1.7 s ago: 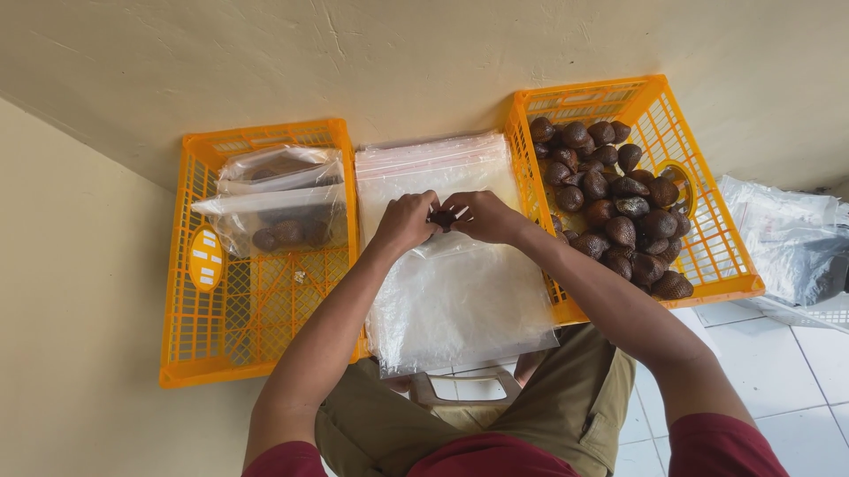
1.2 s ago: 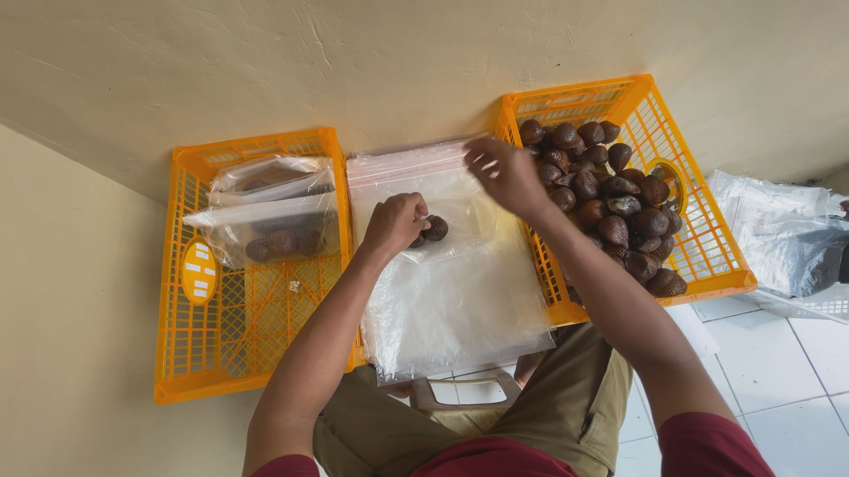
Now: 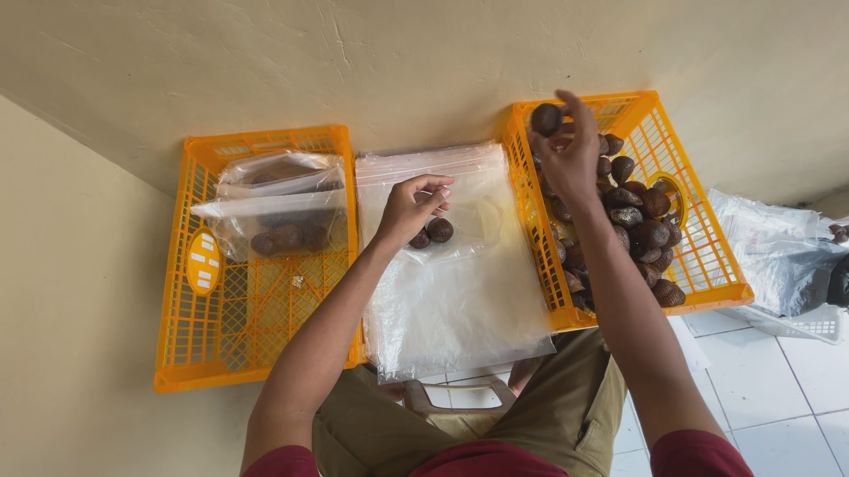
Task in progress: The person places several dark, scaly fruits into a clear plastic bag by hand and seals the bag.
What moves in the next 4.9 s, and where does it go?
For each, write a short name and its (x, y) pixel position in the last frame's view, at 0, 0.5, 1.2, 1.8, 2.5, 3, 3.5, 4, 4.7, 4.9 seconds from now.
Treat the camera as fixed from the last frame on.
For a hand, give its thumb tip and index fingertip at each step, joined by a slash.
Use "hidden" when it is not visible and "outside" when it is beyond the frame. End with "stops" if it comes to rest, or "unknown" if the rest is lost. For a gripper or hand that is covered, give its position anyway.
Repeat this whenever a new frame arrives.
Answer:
clear plastic zip bag: (447, 233) (447, 233) (447, 233) (447, 233) (446, 225) (442, 201) (438, 189) (439, 199) (452, 167) (455, 155)
dark scaly salak fruit: (440, 231) (440, 231) (440, 231) (440, 231) (440, 231) (440, 208) (438, 191) (441, 202) (448, 175) (454, 165)
dark scaly salak fruit: (545, 119) (466, 185) (465, 216) (468, 220) (468, 220) (468, 196) (468, 184) (469, 191) (477, 164) (483, 158)
dark scaly salak fruit: (418, 238) (418, 238) (418, 238) (418, 238) (418, 238) (415, 212) (409, 194) (415, 207) (418, 175) (424, 164)
left hand: (447, 193)/(451, 181) (462, 197)/(453, 174) (436, 208)/(439, 203) (399, 185)/(394, 199) (391, 228)/(390, 225) (385, 195)/(378, 188) (358, 190)/(357, 181) (377, 196)/(375, 195) (376, 162)/(383, 160) (351, 143)/(371, 142)
right hand: (535, 133)/(561, 93) (458, 203)/(470, 164) (469, 229)/(471, 205) (489, 197)/(485, 192) (501, 216)/(500, 206) (507, 183)/(503, 170) (512, 171)/(503, 171) (510, 169)/(504, 174) (563, 137)/(532, 140) (559, 139)/(534, 134)

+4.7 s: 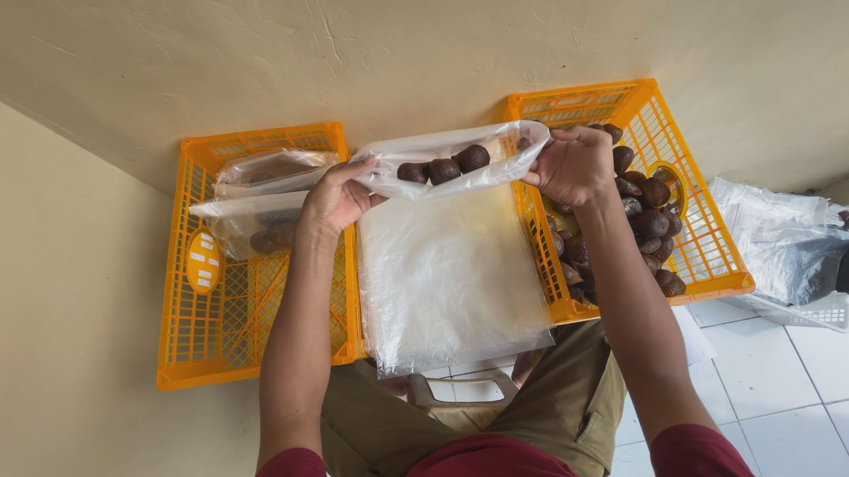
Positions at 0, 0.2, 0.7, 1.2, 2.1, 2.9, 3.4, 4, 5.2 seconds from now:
clear plastic zip bag: (447, 163) (449, 151) (439, 172) (437, 174) (438, 200) (458, 162) (449, 161) (445, 182) (449, 172)
dark scaly salak fruit: (443, 171) (449, 160) (437, 187) (431, 177) (438, 208) (461, 189) (449, 184) (447, 198) (445, 205)
dark scaly salak fruit: (472, 159) (478, 153) (465, 177) (459, 173) (465, 212) (493, 190) (478, 186) (474, 202) (472, 211)
dark scaly salak fruit: (413, 172) (418, 160) (410, 187) (403, 179) (415, 204) (431, 185) (423, 178) (423, 194) (419, 204)
left hand: (371, 159)/(379, 158) (345, 141)/(364, 140) (387, 161)/(372, 145) (349, 187)/(356, 167) (368, 177)/(363, 177) (380, 159)/(383, 158) (373, 142)/(374, 143) (359, 183)/(369, 170) (364, 160)/(380, 160)
right hand: (559, 129)/(527, 133) (555, 131)/(529, 127) (502, 157)/(509, 141) (526, 164)/(520, 150) (507, 186)/(504, 184) (564, 128)/(543, 128) (525, 148)/(518, 134) (542, 157)/(532, 149) (515, 144)/(514, 162)

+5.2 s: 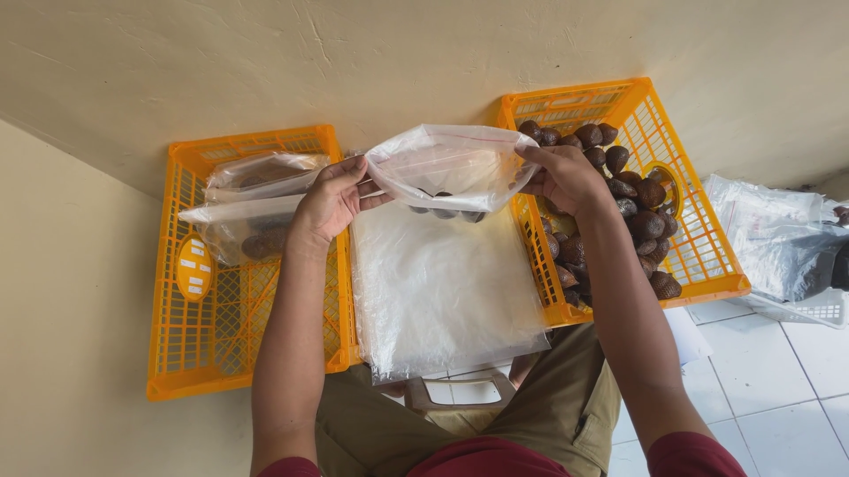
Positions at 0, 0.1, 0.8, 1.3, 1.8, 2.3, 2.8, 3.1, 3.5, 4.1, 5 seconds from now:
clear plastic zip bag: (448, 172) (451, 170) (450, 176) (450, 187) (453, 181) (460, 178) (457, 174) (444, 192) (443, 195) (448, 189) (452, 202)
dark scaly salak fruit: (444, 205) (447, 201) (446, 202) (448, 205) (451, 215) (463, 217) (445, 205) (444, 218) (439, 219) (446, 229) (440, 230)
dark scaly salak fruit: (418, 204) (422, 199) (421, 207) (426, 208) (429, 218) (439, 222) (420, 208) (420, 224) (413, 225) (421, 234) (415, 238)
left hand: (362, 161)/(378, 160) (366, 161)/(380, 159) (387, 175)/(375, 159) (365, 191)/(379, 176) (385, 189)/(393, 182) (373, 167)/(395, 191) (375, 164)/(382, 166) (361, 185)/(358, 173) (362, 196)/(373, 189) (332, 164)/(363, 177) (361, 190)/(376, 177)
right hand: (515, 144)/(514, 162) (520, 149)/(517, 167) (517, 159)/(522, 140) (552, 157)/(537, 149) (546, 145)/(529, 150) (550, 140)/(533, 129) (543, 153)/(542, 133) (554, 156)/(533, 138) (541, 164)/(530, 166) (583, 138)/(543, 136) (556, 180)/(542, 171)

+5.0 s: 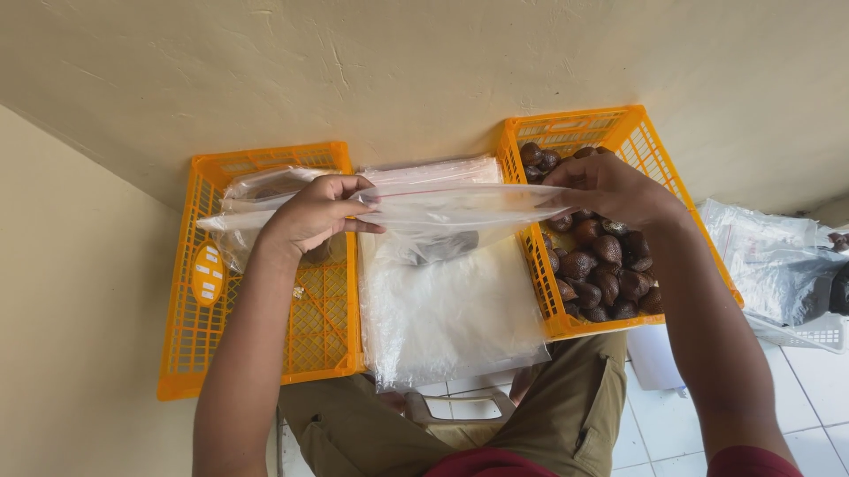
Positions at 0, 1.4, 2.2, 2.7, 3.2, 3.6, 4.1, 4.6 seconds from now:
dark scaly salak fruit: (446, 246) (454, 262) (457, 265) (452, 259) (439, 265) (450, 269) stops
dark scaly salak fruit: (467, 240) (478, 255) (482, 258) (475, 251) (463, 257) (473, 263) (478, 262) (481, 263)
dark scaly salak fruit: (422, 253) (429, 266) (432, 267) (427, 266) (414, 273) (424, 276) stops
left hand: (371, 207)/(386, 195) (366, 207)/(380, 205) (379, 193)/(377, 176) (357, 200)/(373, 186) (361, 186)/(361, 180) (350, 184)/(361, 167) (351, 181)/(361, 166) (361, 185)/(378, 190)
right hand: (556, 201)/(542, 192) (589, 190)/(577, 171) (575, 181)/(555, 173) (591, 178)/(583, 160) (571, 176)/(557, 183) (606, 172)/(573, 172) (609, 165)/(617, 151) (628, 173)/(618, 185)

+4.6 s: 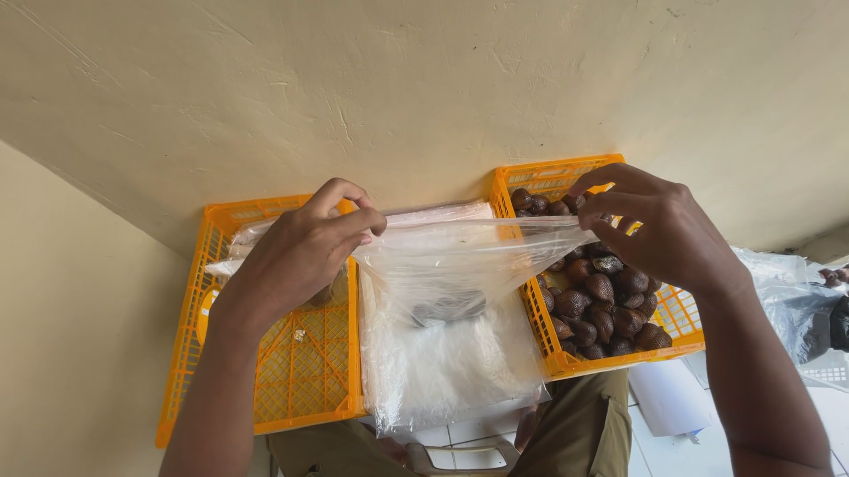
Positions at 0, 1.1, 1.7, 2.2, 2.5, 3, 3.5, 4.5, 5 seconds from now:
clear plastic zip bag: (458, 265) (457, 261) (450, 224) (455, 280) (455, 338) (452, 353) stops
dark scaly salak fruit: (447, 309) (451, 310) (447, 292) (440, 254) (442, 269) stops
dark scaly salak fruit: (471, 303) (473, 304) (472, 288) (461, 250) (463, 266) stops
dark scaly salak fruit: (423, 314) (426, 315) (422, 296) (418, 257) (419, 270) stops
left hand: (357, 233)/(373, 238) (340, 232)/(330, 244) (341, 158)/(348, 121) (359, 319)/(359, 317) (359, 431)/(380, 406) (376, 470)/(397, 460) (449, 400)/(434, 370) (443, 314)/(439, 291) (437, 320)/(439, 288)
right hand: (595, 219)/(587, 230) (588, 220)/(582, 202) (550, 159)/(560, 146) (585, 283)/(581, 277) (582, 393)/(569, 369) (556, 445)/(555, 437) (518, 438)/(533, 433) (454, 315)/(457, 293) (449, 317)/(443, 289)

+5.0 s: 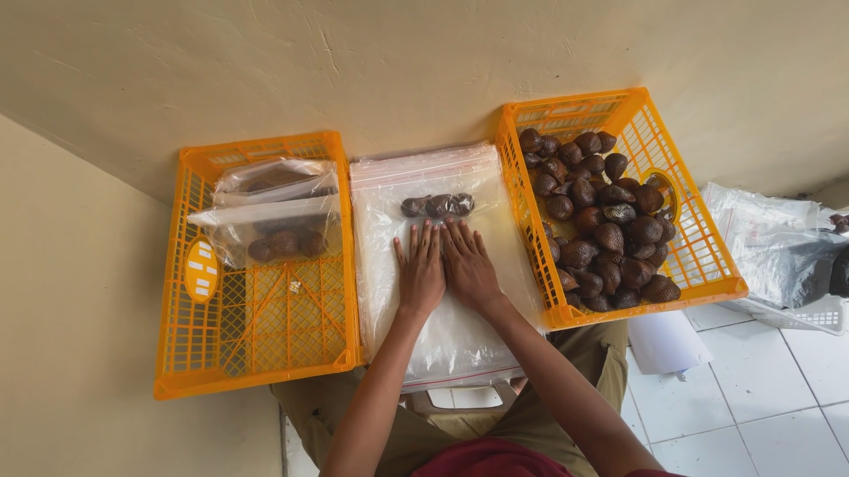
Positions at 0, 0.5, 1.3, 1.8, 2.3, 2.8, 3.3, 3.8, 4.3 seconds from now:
clear plastic zip bag: (448, 289) (448, 289) (448, 289) (448, 289) (450, 272) (453, 193) (465, 199) (478, 210) (479, 213)
left hand: (434, 261)/(436, 227) (433, 278)/(438, 243) (452, 327)/(452, 289) (441, 318)/(449, 293) (464, 303)/(453, 278) (407, 173)/(378, 142) (407, 171)/(399, 169) (429, 183)/(424, 182) (430, 181)/(427, 183)
right hand: (446, 257)/(441, 229) (452, 274)/(441, 245) (464, 323)/(452, 292) (452, 400)/(461, 370) (477, 333)/(454, 332) (483, 146)/(474, 145) (468, 162)/(467, 138) (440, 184)/(441, 183) (438, 186)/(440, 184)

